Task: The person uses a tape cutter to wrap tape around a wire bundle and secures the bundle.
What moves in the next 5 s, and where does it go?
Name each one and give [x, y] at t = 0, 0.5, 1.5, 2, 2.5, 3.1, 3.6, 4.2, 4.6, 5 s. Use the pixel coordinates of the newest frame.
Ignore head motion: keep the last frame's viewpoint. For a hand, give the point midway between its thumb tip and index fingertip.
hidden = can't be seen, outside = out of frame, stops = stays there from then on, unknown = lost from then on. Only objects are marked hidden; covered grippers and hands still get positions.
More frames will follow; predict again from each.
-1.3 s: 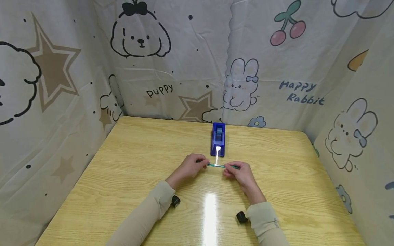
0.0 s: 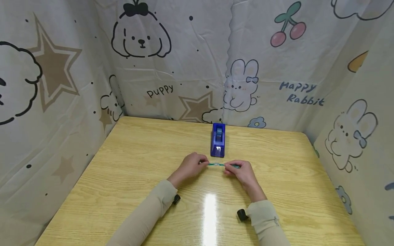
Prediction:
green wire bundle: [218, 165] [217, 163] [217, 161] [217, 161] [218, 159] stops
left hand: [209, 163] [208, 162] [208, 160] [208, 158] [210, 156] stops
right hand: [224, 163] [224, 162] [223, 161] [223, 160] [224, 157] [224, 158] [224, 157] [224, 156] stops

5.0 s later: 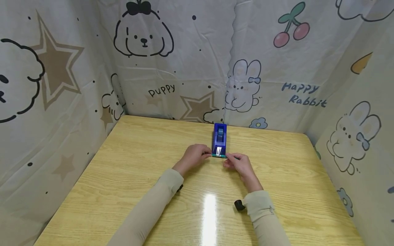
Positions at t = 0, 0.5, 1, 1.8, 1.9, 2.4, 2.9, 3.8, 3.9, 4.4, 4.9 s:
left hand: [211, 154] [212, 154] [214, 152] [217, 147] stops
right hand: [225, 154] [225, 154] [226, 152] [225, 152] [224, 151] [224, 149] [221, 148] [217, 149] stops

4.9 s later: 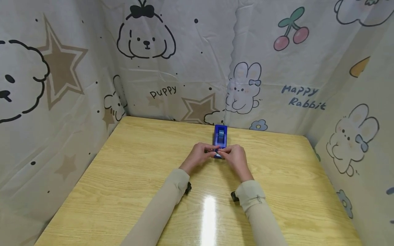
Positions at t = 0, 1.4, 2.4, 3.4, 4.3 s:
left hand: [217, 149] [217, 150] [214, 152] [212, 157] [212, 158]

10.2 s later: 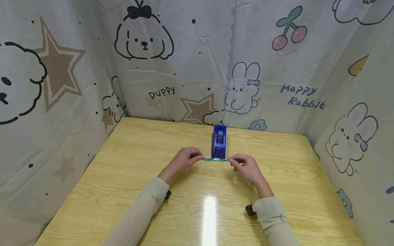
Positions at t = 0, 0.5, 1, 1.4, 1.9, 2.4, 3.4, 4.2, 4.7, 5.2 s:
green wire bundle: [216, 160] [216, 159] [216, 160] [214, 162] [213, 164] [211, 166] stops
left hand: [203, 157] [202, 157] [202, 157] [201, 159] [199, 161] [197, 162] [196, 164] [196, 166] [196, 166] [181, 156]
right hand: [228, 159] [229, 159] [228, 160] [226, 162] [225, 163] [223, 164] [223, 167] [223, 169] [223, 168] [242, 162]

